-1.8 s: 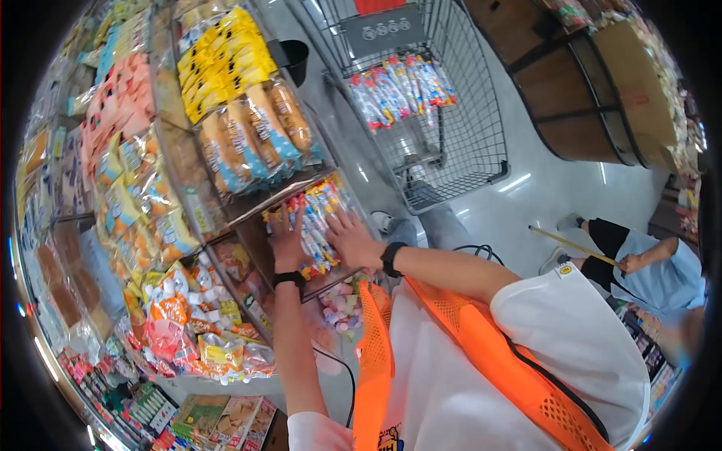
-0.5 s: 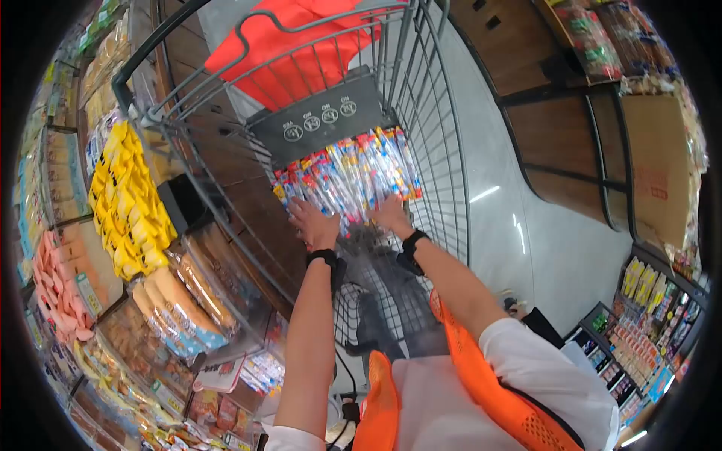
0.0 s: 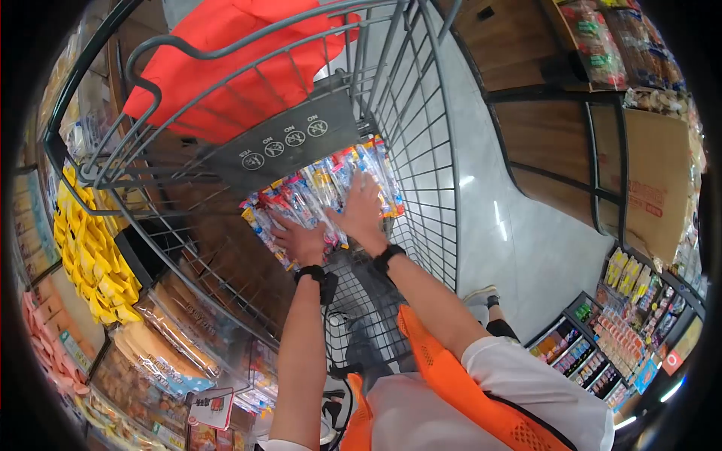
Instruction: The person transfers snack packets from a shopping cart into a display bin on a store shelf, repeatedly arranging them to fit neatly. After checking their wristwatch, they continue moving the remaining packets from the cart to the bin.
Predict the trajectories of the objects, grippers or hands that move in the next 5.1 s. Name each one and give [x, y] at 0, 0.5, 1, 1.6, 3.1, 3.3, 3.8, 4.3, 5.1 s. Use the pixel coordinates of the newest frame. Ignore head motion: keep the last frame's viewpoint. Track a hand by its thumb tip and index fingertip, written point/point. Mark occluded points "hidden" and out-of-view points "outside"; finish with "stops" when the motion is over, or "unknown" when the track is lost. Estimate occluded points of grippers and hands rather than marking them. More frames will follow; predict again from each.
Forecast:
bunch of colorful snack stick packets: [293, 220] [300, 234] [312, 288] outside outside [257, 450] [251, 447] [246, 422] [244, 401]
bunch of colorful snack stick packets: [355, 192] [357, 198] [339, 254] [296, 379] [276, 408] [273, 407] [270, 405] [273, 393] [263, 409]
left hand: [319, 226]/[268, 212] [311, 238]/[274, 221] [334, 302]/[299, 268] outside outside/[253, 440] outside/[251, 438] outside/[236, 431] [262, 422]/[233, 406] [250, 399]/[226, 388]
right hand: [337, 208]/[360, 176] [333, 220]/[352, 194] [327, 280]/[345, 245] [295, 403]/[297, 373] [300, 431]/[296, 405] [296, 432]/[295, 403] [279, 429]/[274, 405] [267, 416]/[269, 395] [265, 410]/[254, 404]

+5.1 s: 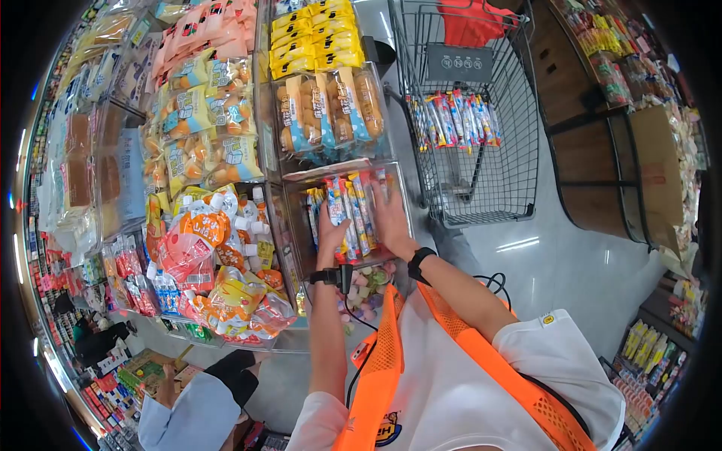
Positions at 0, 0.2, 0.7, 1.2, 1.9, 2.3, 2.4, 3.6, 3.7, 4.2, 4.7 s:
bunch of colorful snack stick packets: [376, 209] [371, 211] [373, 211] [374, 207] [377, 221] [378, 222] [379, 225] [379, 206] [379, 206] hidden hidden
bunch of colorful snack stick packets: hidden hidden hidden hidden hidden hidden hidden hidden [457, 90] [433, 107] [442, 110]
bunch of colorful snack stick packets: hidden hidden hidden hidden hidden hidden hidden hidden [483, 90] [462, 90] [466, 115]
left hand: [347, 220]/[329, 199] [334, 220]/[315, 199] [334, 228]/[321, 202] [351, 225]/[333, 202] [345, 201]/[334, 178] [345, 191]/[335, 180] [343, 189]/[332, 184] [477, 144]/[467, 145] [475, 123]/[464, 118] [442, 124]/[419, 112] [461, 124]/[436, 125]
right hand: [378, 209]/[382, 184] [379, 214]/[378, 193] [357, 239]/[356, 205] [355, 230]/[358, 195] [356, 208]/[354, 177] [354, 207]/[354, 181] [353, 209]/[353, 184] [489, 185]/[486, 175] [485, 169]/[484, 160] [442, 120]/[468, 113] [457, 129]/[468, 120]

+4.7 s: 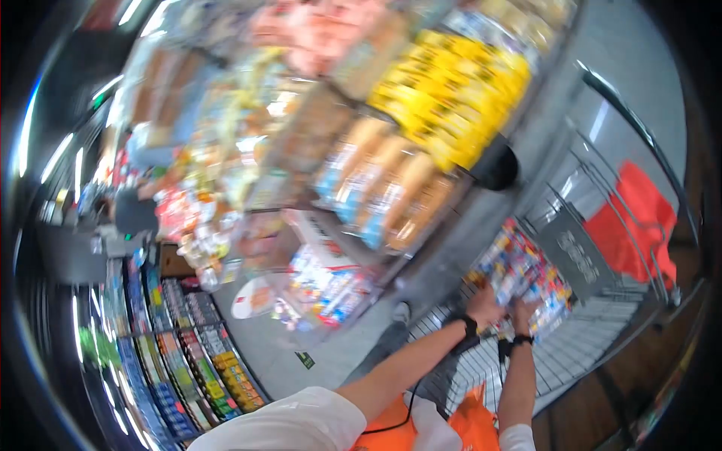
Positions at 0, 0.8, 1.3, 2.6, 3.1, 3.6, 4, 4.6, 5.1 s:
bunch of colorful snack stick packets: [499, 282] [305, 294] [310, 284] [295, 266] [300, 267] [294, 265] [292, 267] [295, 268] [299, 260]
bunch of colorful snack stick packets: [530, 299] [460, 348] [291, 328] [329, 293] [313, 305] [314, 307] [325, 300] [296, 307] [306, 298]
left hand: [502, 309]/[488, 282] [312, 310]/[306, 268] [316, 298]/[313, 267] [307, 272]/[303, 249] [308, 267]/[301, 246] [302, 260]/[297, 241] [300, 274]/[306, 253] [309, 284]/[317, 258] [315, 289]/[324, 256]
right hand: [517, 294]/[538, 296] [446, 363]/[472, 344] [313, 353]/[333, 330] [338, 296]/[352, 285] [335, 294]/[341, 290] [330, 297]/[345, 295] [344, 293]/[361, 292] [307, 311]/[325, 293] [314, 289]/[335, 276]

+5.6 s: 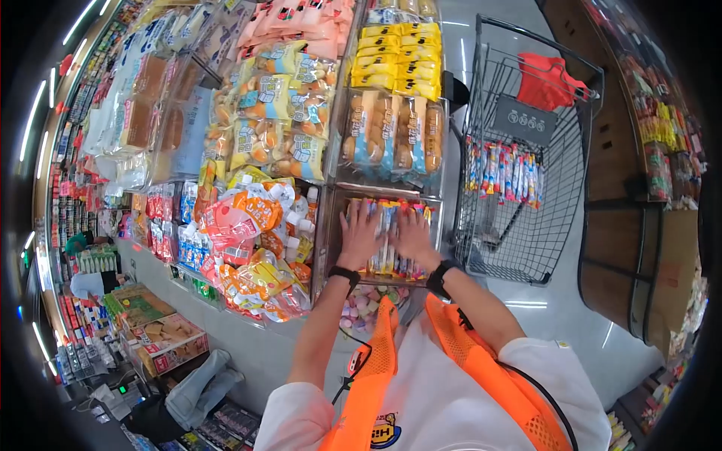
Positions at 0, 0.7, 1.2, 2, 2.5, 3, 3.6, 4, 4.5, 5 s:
bunch of colorful snack stick packets: [363, 232] [374, 241] [388, 238] [366, 236] [371, 234] [367, 236] [369, 235] [368, 236] stops
left hand: [383, 237]/[379, 207] [388, 206]/[382, 200] [391, 209]/[376, 195] [372, 244]/[372, 237] [369, 259]/[361, 230] [373, 258]/[366, 235] [381, 260]/[380, 252] [380, 258]/[378, 251] [415, 257]/[406, 244] [567, 311]/[572, 289]
right hand: [387, 235]/[401, 209] [389, 221]/[393, 202] [390, 219]/[391, 200] [411, 269]/[399, 241] [418, 274]/[400, 240] [418, 276]/[408, 243] [424, 273]/[416, 244] [429, 271]/[422, 246] [436, 235]/[431, 229] [604, 212]/[617, 207]

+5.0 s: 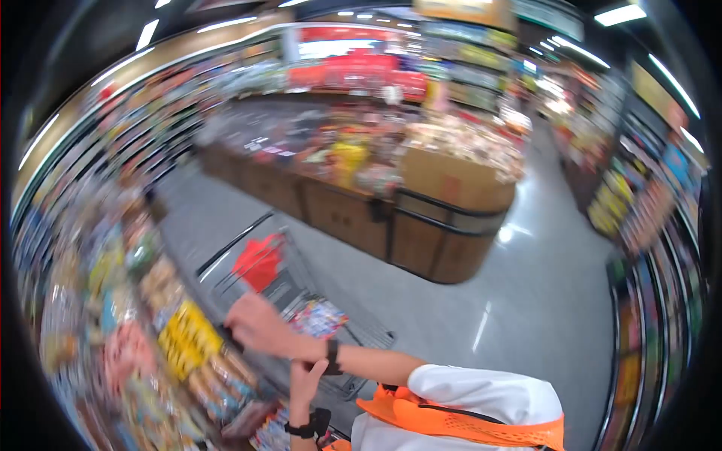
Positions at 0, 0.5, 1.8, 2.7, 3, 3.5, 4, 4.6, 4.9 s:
bunch of colorful snack stick packets: hidden hidden [282, 322] [290, 331] [297, 331] [288, 324] [264, 437] [272, 450] [270, 449]
bunch of colorful snack stick packets: hidden hidden [304, 298] [306, 305] [308, 306] [330, 328] [294, 384] [285, 427] [286, 428]
left hand: [325, 358]/[320, 348] [337, 355]/[317, 337] [322, 335]/[327, 339] [304, 337]/[288, 350] [306, 339]/[299, 347] [313, 335]/[310, 337] [288, 435]/[279, 438] [280, 446]/[263, 450] [277, 446]/[262, 450]
right hand: [238, 329]/[234, 323] [256, 365]/[256, 355] [311, 339]/[308, 338] [309, 321]/[314, 300] [313, 319]/[315, 301] [329, 332]/[331, 325] [302, 395]/[299, 381] [293, 436]/[287, 428] [292, 435]/[288, 422]

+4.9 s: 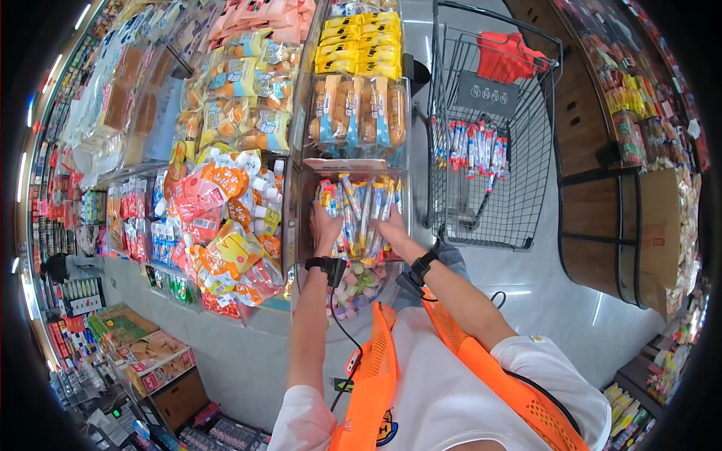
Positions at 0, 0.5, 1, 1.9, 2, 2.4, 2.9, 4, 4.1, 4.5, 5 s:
bunch of colorful snack stick packets: [335, 215] [335, 214] [336, 215] [344, 210] [350, 207] [343, 207] [336, 215] [352, 213] [354, 212] [354, 212] hidden
left hand: [341, 214]/[321, 204] [350, 216]/[328, 190] [358, 224]/[346, 192] [363, 229]/[354, 190] [357, 229]/[354, 195] [358, 234]/[351, 202] [367, 232]/[354, 192] [362, 211]/[346, 187] [385, 196]/[369, 177] [491, 144]/[477, 125] [480, 152]/[459, 141]
right hand: [369, 221]/[380, 204] [361, 231]/[374, 211] [376, 216]/[384, 187] [363, 228]/[382, 197] [368, 232]/[381, 202] [377, 230]/[380, 202] [376, 234]/[378, 202] [446, 206]/[432, 209] [484, 172]/[474, 175] [490, 153]/[502, 152] [478, 143]/[489, 145]

